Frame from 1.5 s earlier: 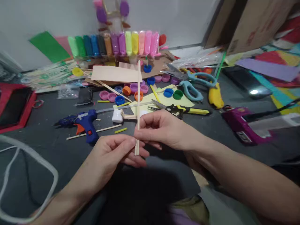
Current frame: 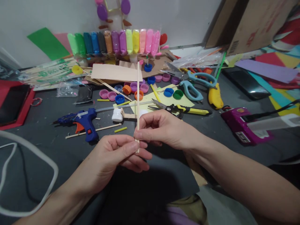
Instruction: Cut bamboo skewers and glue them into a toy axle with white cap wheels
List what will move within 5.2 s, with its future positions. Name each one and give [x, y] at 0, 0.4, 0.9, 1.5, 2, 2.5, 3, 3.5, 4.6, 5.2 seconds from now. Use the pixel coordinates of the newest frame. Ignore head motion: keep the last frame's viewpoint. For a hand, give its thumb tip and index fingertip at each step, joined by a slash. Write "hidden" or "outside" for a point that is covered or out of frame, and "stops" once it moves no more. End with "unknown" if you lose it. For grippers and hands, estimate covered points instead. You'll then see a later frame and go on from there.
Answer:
long bamboo skewer: [138, 106] [139, 101] [136, 84] [141, 84] [149, 91] [147, 94] [148, 95] [149, 95] [150, 96] [153, 93]
short bamboo pieces: [136, 144] [136, 139] [132, 137] [133, 140] [135, 147] [135, 145] [135, 146] [135, 147] [136, 148] [135, 142]
black and yellow snips: [174, 110] [174, 110] [179, 116] [189, 138] [174, 146] [171, 145] [170, 145] [171, 146] [171, 147] [169, 144]
left hand: [144, 140]/[149, 147] [142, 141]/[146, 148] [140, 139]/[143, 144] [141, 143]/[145, 149] [144, 150]/[147, 159] [142, 148]/[145, 157] [143, 149]/[146, 159] [142, 148]/[147, 159] [143, 149]/[148, 161] [142, 143]/[138, 149]
right hand: [130, 134]/[141, 138] [128, 136]/[140, 141] [184, 131]/[186, 111] [205, 150]/[180, 129] [196, 158]/[168, 142] [188, 156]/[165, 145] [187, 157]/[166, 145] [188, 159]/[167, 147] [189, 161]/[166, 147] [185, 160]/[165, 139]

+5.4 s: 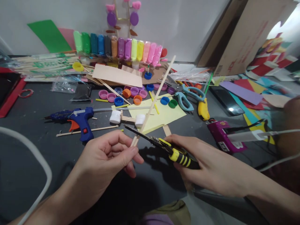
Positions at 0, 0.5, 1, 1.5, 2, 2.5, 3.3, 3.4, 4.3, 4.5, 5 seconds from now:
long bamboo skewer: [155, 101] [157, 102] [158, 103] [155, 102] [158, 100] [160, 101] [155, 102] [155, 103] [155, 104] [155, 103] [162, 103]
black and yellow snips: [165, 148] [165, 148] [165, 150] [161, 148] [161, 150] [163, 149] [160, 149] [160, 149] [160, 149] [159, 147] [162, 149]
left hand: [141, 145]/[134, 152] [139, 142]/[138, 157] [138, 144]/[139, 158] [134, 141]/[133, 153] [133, 142]/[134, 158] [134, 142]/[135, 161] [133, 143]/[134, 161] [133, 142]/[134, 161] [133, 144]/[132, 163] stops
right hand: [176, 163]/[161, 143] [176, 164]/[161, 144] [175, 164]/[160, 146] [172, 163]/[160, 150] [170, 164]/[159, 145] [172, 165]/[158, 147] [168, 164]/[155, 144] [168, 165]/[155, 143] [170, 162]/[156, 147] [170, 161]/[157, 147] [171, 163]/[159, 145]

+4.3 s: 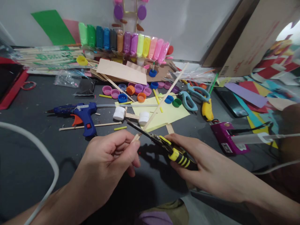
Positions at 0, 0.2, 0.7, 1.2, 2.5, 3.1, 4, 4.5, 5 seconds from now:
long bamboo skewer: [163, 101] [163, 100] [169, 101] [192, 108] [174, 134] [179, 119] hidden hidden hidden
short bamboo pieces: [136, 139] [135, 138] [137, 139] [137, 142] [137, 136] [139, 133] [139, 140] [137, 138] [127, 128]
black and yellow snips: [165, 147] [164, 146] [168, 147] [185, 127] [190, 126] [190, 126] [185, 127] [199, 131] [156, 134]
left hand: [138, 141]/[137, 161] [136, 139]/[136, 161] [138, 140]/[136, 159] [137, 144]/[141, 149] [135, 137]/[131, 149] [139, 135]/[145, 139] [139, 142]/[145, 142] [139, 139]/[146, 139] [127, 131]/[134, 141]
right hand: [174, 161]/[160, 146] [175, 160]/[161, 145] [175, 162]/[164, 143] [184, 136]/[192, 121] [146, 136]/[146, 143] [157, 119]/[150, 120] [188, 139]/[191, 124] [202, 142]/[201, 122] [161, 148]/[149, 116]

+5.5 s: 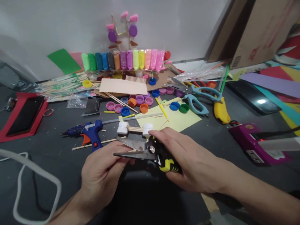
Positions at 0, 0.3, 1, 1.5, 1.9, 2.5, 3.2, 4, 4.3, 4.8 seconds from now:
short bamboo pieces: [133, 151] [131, 151] [130, 153] [129, 154] [130, 153] [132, 152] [132, 152] [132, 154] [132, 153] [134, 157]
black and yellow snips: [159, 153] [158, 155] [161, 155] [160, 157] [162, 155] [166, 157] [165, 156] [164, 157] stops
left hand: [126, 151]/[134, 162] [123, 152]/[131, 162] [125, 152]/[136, 156] [124, 153]/[133, 160] [129, 150]/[136, 162] [129, 151]/[137, 162] [127, 153]/[134, 164] [128, 152]/[134, 161] [129, 153]/[137, 162] [132, 154]/[139, 166]
right hand: [170, 164]/[149, 134] [167, 166]/[149, 138] [165, 164]/[150, 138] [168, 164]/[152, 142] [169, 163]/[155, 142] [174, 160]/[159, 145] [171, 163]/[156, 144] [169, 163]/[155, 144] [167, 164]/[154, 144] [173, 163]/[158, 149]

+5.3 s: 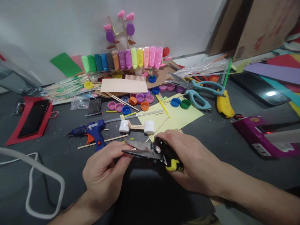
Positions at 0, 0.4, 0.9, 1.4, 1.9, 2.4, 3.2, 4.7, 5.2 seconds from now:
short bamboo pieces: [131, 153] [132, 153] [125, 143] [125, 143] [131, 147] [132, 145] [133, 142] [112, 148] [114, 151]
black and yellow snips: [164, 154] [164, 154] [171, 134] [168, 136] [173, 129] [174, 124] [180, 120] [159, 151] [159, 155]
thin bamboo stick: [157, 129] [157, 129] [157, 129] [157, 129] [157, 129] [153, 134] hidden [113, 144] [114, 148]
left hand: [128, 150]/[134, 152] [129, 151]/[134, 155] [128, 138]/[135, 144] [123, 136]/[130, 143] [135, 142]/[139, 154] [142, 144]/[141, 149] [149, 140]/[144, 148] [128, 146]/[124, 146] [128, 152]/[123, 153]
right hand: [167, 161]/[156, 143] [173, 160]/[158, 148] [170, 142]/[163, 125] [169, 145]/[161, 128] [172, 138]/[167, 120] [178, 134]/[177, 120] [182, 130]/[180, 112] [163, 156]/[152, 137] [160, 160]/[150, 140]

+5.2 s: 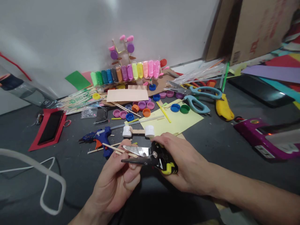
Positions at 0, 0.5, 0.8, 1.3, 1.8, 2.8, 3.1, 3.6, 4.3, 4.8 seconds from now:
thin bamboo stick: [120, 150] [121, 151] [121, 151] [122, 149] stops
left hand: [130, 153]/[126, 154] [131, 155]/[127, 157] [130, 154]/[128, 151] [132, 153]/[129, 151] [134, 155]/[129, 155] [133, 149]/[129, 161] [133, 150]/[130, 157] [135, 151]/[130, 158] [136, 153]/[132, 154] [134, 152]/[129, 156]
right hand: [161, 162]/[151, 144] [164, 162]/[152, 145] [167, 161]/[155, 146] [163, 160]/[152, 144] [163, 162]/[153, 147] [174, 160]/[159, 148] [175, 161]/[159, 146] [175, 160]/[160, 146] [172, 160]/[159, 147] [167, 161]/[157, 149]

